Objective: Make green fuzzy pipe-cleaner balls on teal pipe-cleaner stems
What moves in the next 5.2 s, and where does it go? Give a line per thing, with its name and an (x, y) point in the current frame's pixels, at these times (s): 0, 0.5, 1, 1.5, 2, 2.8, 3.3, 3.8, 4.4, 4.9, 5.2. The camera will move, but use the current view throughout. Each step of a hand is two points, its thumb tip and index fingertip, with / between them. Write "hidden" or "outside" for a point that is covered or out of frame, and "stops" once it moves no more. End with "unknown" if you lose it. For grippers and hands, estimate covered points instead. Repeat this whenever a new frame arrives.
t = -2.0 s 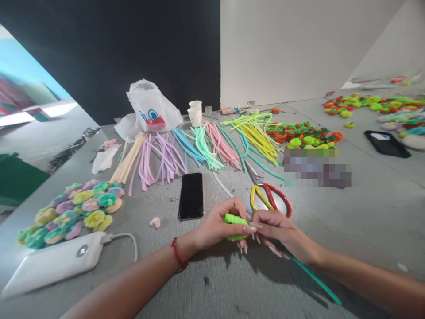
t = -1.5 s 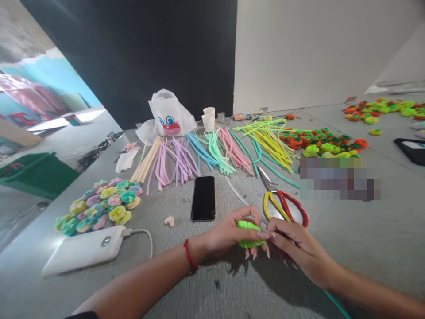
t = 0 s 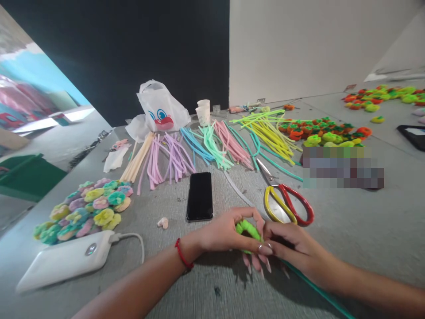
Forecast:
green fuzzy pipe-cleaner ball: (248, 232) (249, 234) (250, 223) (260, 230) (258, 226) (264, 238) (261, 240) (265, 243) (261, 234) (266, 242) (265, 241)
teal pipe-cleaner stem: (312, 284) (320, 286) (327, 287) (341, 293) (345, 288) (339, 285) (337, 288) (339, 284) (332, 283) (338, 282) (335, 279)
left hand: (273, 253)/(261, 234) (268, 230)/(256, 227) (267, 221)/(260, 220) (274, 218)/(269, 215) (277, 222)/(265, 211) (271, 219)/(264, 222) (272, 219)/(266, 225) (273, 223)/(269, 240) (255, 213)/(251, 231) (263, 219)/(269, 237) (261, 216)/(260, 235)
right hand: (259, 242)/(269, 259) (265, 238)/(277, 257) (265, 234)/(276, 251) (274, 231)/(278, 241) (272, 223)/(275, 237) (272, 217)/(274, 228) (271, 222)/(273, 231) (272, 220)/(276, 232) (270, 218)/(275, 229) (264, 224)/(265, 233) (260, 222)/(267, 232)

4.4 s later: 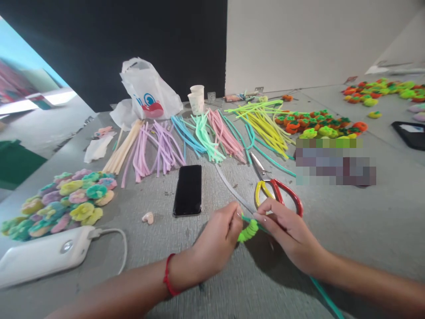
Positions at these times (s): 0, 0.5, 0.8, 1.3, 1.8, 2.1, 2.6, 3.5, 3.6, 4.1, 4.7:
green fuzzy pipe-cleaner ball: (248, 231) (252, 240) (252, 239) (245, 231) (247, 254) (245, 253) (240, 246) (237, 233) (238, 231) (237, 220) (234, 210)
teal pipe-cleaner stem: (315, 284) (321, 283) (319, 280) (314, 279) (319, 285) (315, 281) (318, 281) (325, 283) (327, 284) (326, 269) (268, 221)
left hand: (243, 210)/(238, 228) (251, 216)/(256, 234) (249, 213)/(247, 232) (266, 240)/(251, 231) (264, 239)/(250, 227) (258, 244)/(248, 231) (252, 245)/(247, 235) (252, 223)/(237, 218) (251, 220)/(237, 209) (243, 215)/(235, 209) (238, 204)/(233, 204)
right hand: (258, 215)/(262, 226) (252, 221)/(252, 230) (248, 219)/(254, 229) (247, 222)/(261, 235) (248, 228)/(261, 242) (246, 229)/(260, 244) (247, 233)/(252, 241) (261, 227)/(250, 225) (263, 227)/(252, 225) (270, 220)/(260, 216) (266, 225)/(252, 212)

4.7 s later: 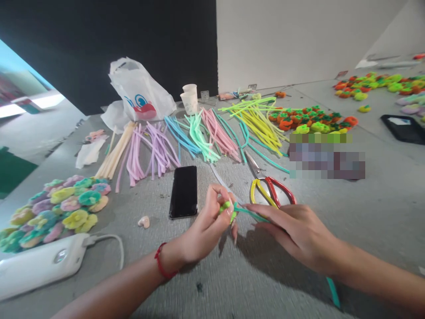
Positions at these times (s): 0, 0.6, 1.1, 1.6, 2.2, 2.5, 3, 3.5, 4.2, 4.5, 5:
green fuzzy pipe-cleaner ball: (228, 211) (240, 230) (242, 240) (252, 249) (252, 242) (254, 235) (253, 232) (256, 223) (253, 227) (252, 223) (251, 227)
teal pipe-cleaner stem: (262, 220) (311, 255) (383, 306) (377, 299) hidden hidden hidden hidden hidden hidden hidden
left hand: (233, 205)/(227, 205) (245, 235)/(249, 226) (253, 243)/(252, 230) (262, 271)/(263, 232) (257, 257)/(258, 232) (261, 253)/(259, 229) (253, 227)/(248, 235) (251, 224)/(256, 222) (250, 228)/(255, 229) (251, 228)/(252, 231) (245, 229)/(251, 229)
right hand: (261, 224)/(247, 212) (260, 231)/(257, 233) (263, 237)/(262, 250) (272, 237)/(276, 254) (279, 242)/(268, 244) (281, 235)/(270, 236) (279, 234)/(268, 234) (277, 226)/(268, 228) (276, 235)/(263, 238) (274, 234)/(262, 236) (275, 238)/(263, 240)

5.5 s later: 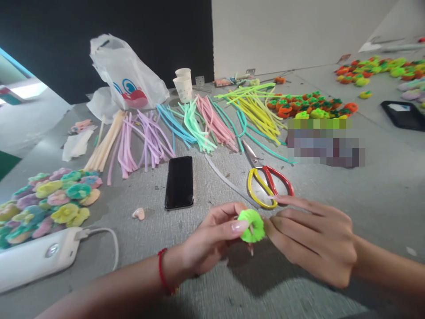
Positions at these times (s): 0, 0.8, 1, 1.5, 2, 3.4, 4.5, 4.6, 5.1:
green fuzzy pipe-cleaner ball: (251, 226) (243, 247) (242, 244) (240, 234) (241, 227) (248, 212) (255, 234) (255, 229) (238, 229)
teal pipe-cleaner stem: hidden hidden hidden hidden hidden (319, 262) (323, 271) (321, 277) (357, 287)
left hand: (246, 223)/(249, 226) (262, 252)/(249, 230) (261, 246)/(251, 226) (259, 237)/(246, 228) (254, 231)/(244, 222) (257, 230)/(259, 210) (251, 269)/(256, 273) (251, 260)/(261, 265) (252, 249)/(246, 227)
right hand: (279, 236)/(264, 233) (262, 249)/(259, 246) (267, 246)/(263, 245) (266, 242)/(261, 242) (267, 233)/(262, 236) (261, 218)/(268, 231) (258, 237)/(270, 247) (256, 233)/(269, 244) (264, 230)/(260, 240)

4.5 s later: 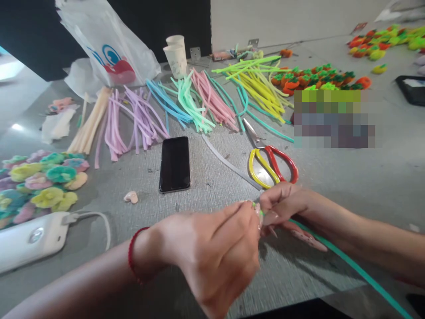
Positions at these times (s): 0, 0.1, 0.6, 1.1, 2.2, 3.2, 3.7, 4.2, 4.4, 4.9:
green fuzzy pipe-cleaner ball: (258, 214) (258, 209) (239, 209) (235, 206) (236, 188) (222, 167) (210, 151) (211, 157) (215, 165) (218, 174)
teal pipe-cleaner stem: (335, 250) (334, 256) (374, 265) (253, 212) (258, 231) (242, 236) (231, 224) (206, 236) (195, 244) (172, 240)
scissors with red and yellow handles: (264, 153) (264, 153) (264, 153) (264, 153) (263, 150) (291, 164) (296, 158) (307, 159) (275, 171) (267, 175)
left hand: (254, 250)/(259, 253) (253, 240)/(264, 245) (254, 229)/(247, 208) (256, 219)/(246, 206) (248, 196)/(247, 183) (221, 172)/(233, 157) (205, 147)/(220, 143) (203, 148)/(222, 146) (200, 152)/(224, 160) (206, 151)/(228, 171)
right hand: (261, 217)/(274, 227) (259, 212)/(273, 224) (268, 210)/(262, 220) (262, 209)/(259, 215) (268, 159)/(271, 154) (279, 183)/(277, 178) (287, 169)/(276, 142) (294, 169)/(270, 149) (270, 182)/(266, 155) (263, 182)/(260, 158)

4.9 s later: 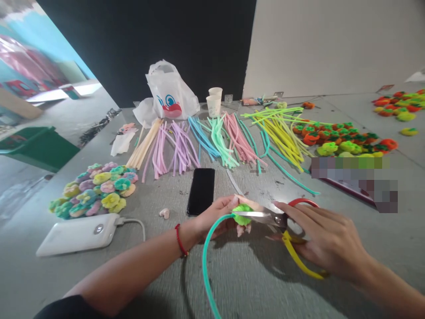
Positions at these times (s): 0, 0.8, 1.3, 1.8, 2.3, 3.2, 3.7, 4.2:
green fuzzy pipe-cleaner ball: (242, 214) (239, 210) (237, 212) (241, 208) (239, 201) (243, 208) (244, 207) (246, 206)
teal pipe-cleaner stem: (205, 261) (202, 249) (191, 247) (197, 243) (177, 228) (175, 226) (180, 212) (191, 208)
scissors with red and yellow handles: (282, 222) (282, 219) (281, 220) (283, 217) (281, 211) (278, 216) (286, 206) (288, 189)
left hand: (237, 197)/(250, 213) (245, 198)/(243, 209) (250, 204)/(244, 210) (243, 198)/(245, 209) (246, 203)/(246, 222) (248, 212)/(248, 227) (248, 210)/(249, 225) (250, 208)/(252, 221)
right hand: (279, 228)/(278, 206) (282, 224)/(279, 206) (282, 223)/(280, 213) (286, 220)/(284, 209) (283, 216)/(280, 206) (278, 219)/(277, 207) (282, 213)/(284, 200) (304, 196)/(301, 178)

